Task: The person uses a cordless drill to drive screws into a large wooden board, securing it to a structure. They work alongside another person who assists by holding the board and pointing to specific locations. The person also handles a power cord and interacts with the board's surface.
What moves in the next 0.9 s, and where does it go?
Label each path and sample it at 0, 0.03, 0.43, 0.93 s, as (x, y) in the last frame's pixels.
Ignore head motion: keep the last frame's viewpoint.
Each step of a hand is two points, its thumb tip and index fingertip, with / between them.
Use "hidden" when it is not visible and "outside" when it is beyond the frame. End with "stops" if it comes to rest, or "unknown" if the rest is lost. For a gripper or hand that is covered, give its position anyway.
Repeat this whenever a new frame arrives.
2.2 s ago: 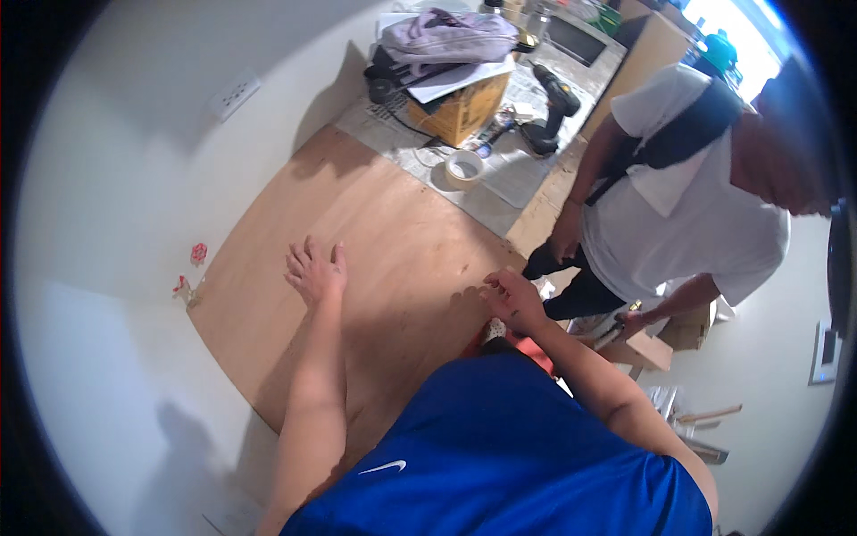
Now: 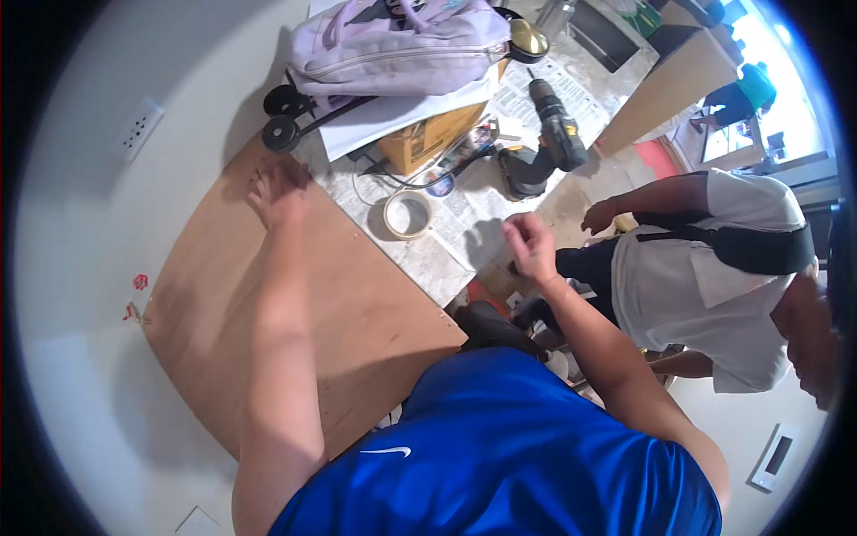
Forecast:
left hand: (308, 169)/(276, 156) (306, 168)/(274, 154) (322, 205)/(296, 185) (382, 258)/(367, 243)
right hand: (500, 232)/(503, 229) (516, 222)/(518, 220) (592, 166)/(594, 172) (597, 222)/(602, 227)

